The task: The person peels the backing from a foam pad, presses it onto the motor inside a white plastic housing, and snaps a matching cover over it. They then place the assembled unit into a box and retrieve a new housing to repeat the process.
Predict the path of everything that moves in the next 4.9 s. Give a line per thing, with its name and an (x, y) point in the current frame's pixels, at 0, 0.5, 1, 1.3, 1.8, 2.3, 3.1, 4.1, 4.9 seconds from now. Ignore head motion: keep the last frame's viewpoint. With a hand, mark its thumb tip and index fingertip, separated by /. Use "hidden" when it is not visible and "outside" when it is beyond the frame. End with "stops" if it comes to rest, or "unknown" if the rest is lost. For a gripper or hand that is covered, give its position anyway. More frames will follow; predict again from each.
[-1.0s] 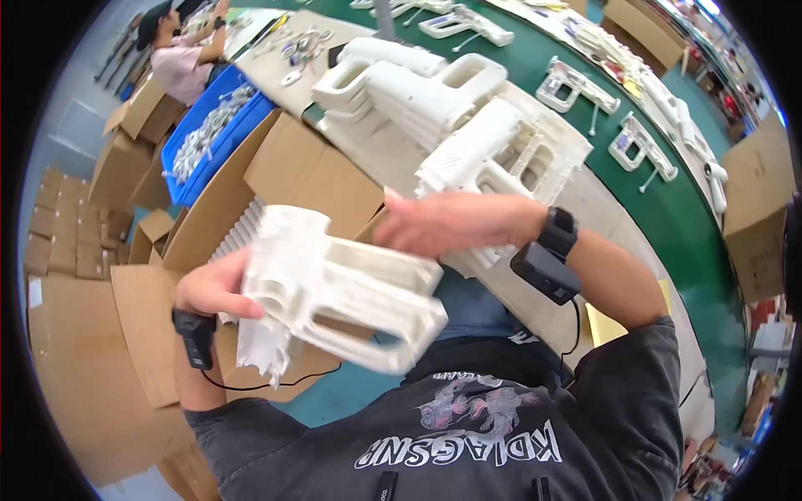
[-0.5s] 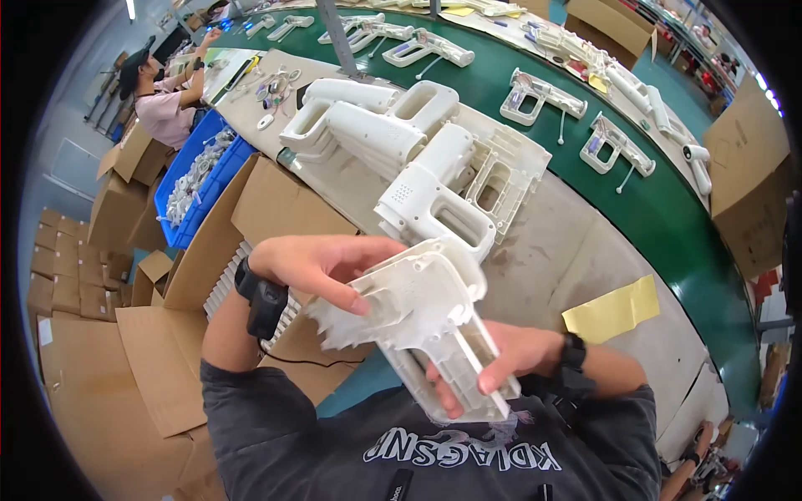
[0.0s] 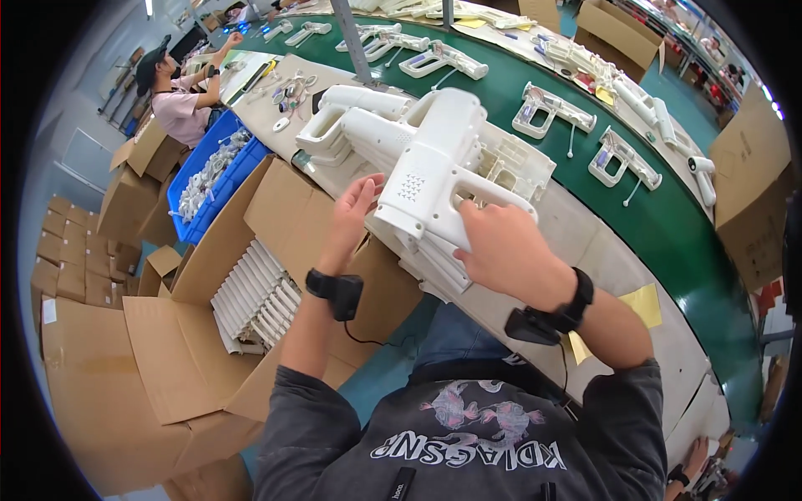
stack of white plastic covers: (439, 182) (430, 178) (427, 179) (427, 193) stops
yellow backing sheet: (633, 311) (633, 311) (633, 311) (633, 311) (603, 320) (586, 334) (562, 337) (570, 364) (559, 363)
white housing with motor: (623, 158) (623, 158) (623, 158) (623, 158) (623, 158) (623, 158) (640, 233) (601, 310) (601, 310)
black foam pad: hidden hidden hidden hidden hidden (595, 285) (552, 307) (577, 346) (614, 303)
black foam pad: hidden hidden hidden hidden hidden (584, 274) (535, 300) (561, 337) (556, 335)
left hand: (369, 181)/(382, 176) (357, 187)/(388, 175) (353, 194)/(384, 176) (356, 200)/(382, 187) (514, 329)/(510, 328) (584, 297)/(579, 289) (541, 308)/(550, 300) (552, 339)/(569, 332) (550, 340)/(552, 332)
right hand: (464, 257)/(477, 230) (430, 242)/(449, 222) (404, 233)/(441, 218) (423, 244)/(457, 218) (642, 309)/(659, 297) (620, 269)/(616, 261) (607, 290)/(612, 285) (576, 358)/(589, 338) (610, 309)/(617, 297)

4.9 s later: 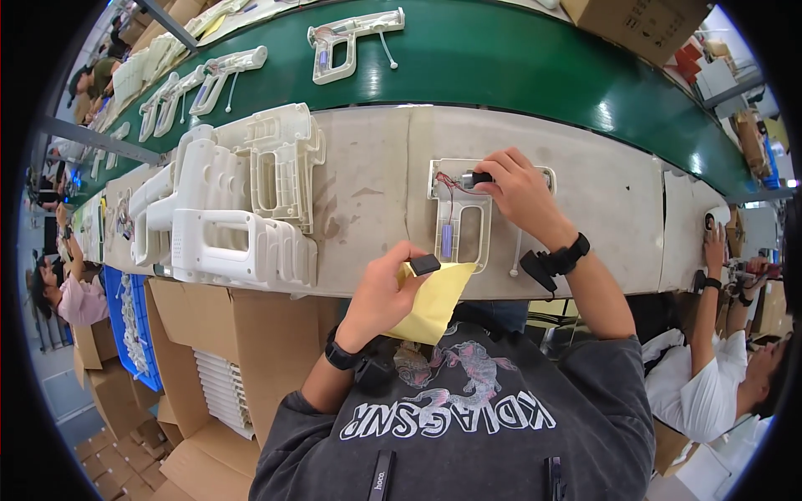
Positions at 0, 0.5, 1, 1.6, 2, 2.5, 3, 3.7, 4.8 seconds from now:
yellow backing sheet: (432, 302) (437, 306) (407, 312) (406, 318) (528, 322) (519, 474) hidden hidden hidden
black foam pad: (425, 264) (446, 269) (460, 236) (448, 237) (448, 237) (448, 237) (448, 237) hidden hidden
white plastic cover: hidden hidden hidden hidden hidden hidden (214, 224) (214, 224) (477, 194)
left hand: (425, 271)/(422, 261) (428, 272)/(433, 259) (390, 292)/(402, 280) (398, 297)/(402, 285) (534, 320)/(563, 301) (509, 289)/(516, 280) (457, 278)/(464, 265) (379, 290)/(381, 276) (465, 212)/(488, 151)
right hand: (483, 186)/(481, 170) (451, 288)/(439, 259) (479, 240)/(460, 229) (487, 246)/(461, 234) (565, 343)/(561, 334) (533, 448)/(529, 446) (547, 258)/(535, 253) (254, 278)/(217, 212) (546, 198)/(539, 158)

